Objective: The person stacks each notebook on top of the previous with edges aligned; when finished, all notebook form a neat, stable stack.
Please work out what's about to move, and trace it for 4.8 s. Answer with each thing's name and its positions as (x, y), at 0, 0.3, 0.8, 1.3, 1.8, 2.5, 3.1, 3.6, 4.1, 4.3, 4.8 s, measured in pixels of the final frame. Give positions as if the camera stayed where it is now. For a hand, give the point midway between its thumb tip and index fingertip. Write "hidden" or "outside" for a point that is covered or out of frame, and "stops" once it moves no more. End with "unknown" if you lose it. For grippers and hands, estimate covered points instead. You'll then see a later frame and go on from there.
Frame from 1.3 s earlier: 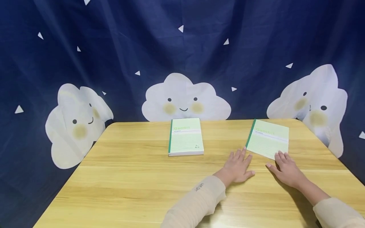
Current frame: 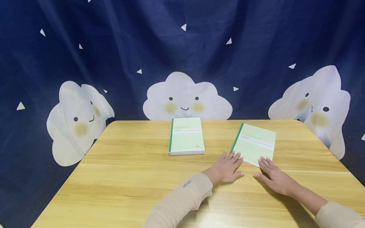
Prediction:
light green notebook with dark green spine: (254, 144) (248, 146) (239, 147) (230, 149) (229, 149) (229, 149) (229, 145) (215, 134) (197, 130) (192, 130) (187, 132)
left hand: (244, 167) (241, 170) (233, 175) (225, 179) (219, 156) (217, 157) (214, 148) (198, 143) (181, 139) (176, 140) (171, 141)
right hand: (257, 168) (254, 169) (248, 170) (241, 171) (246, 156) (243, 160) (243, 157) (232, 147) (214, 140) (208, 139) (201, 140)

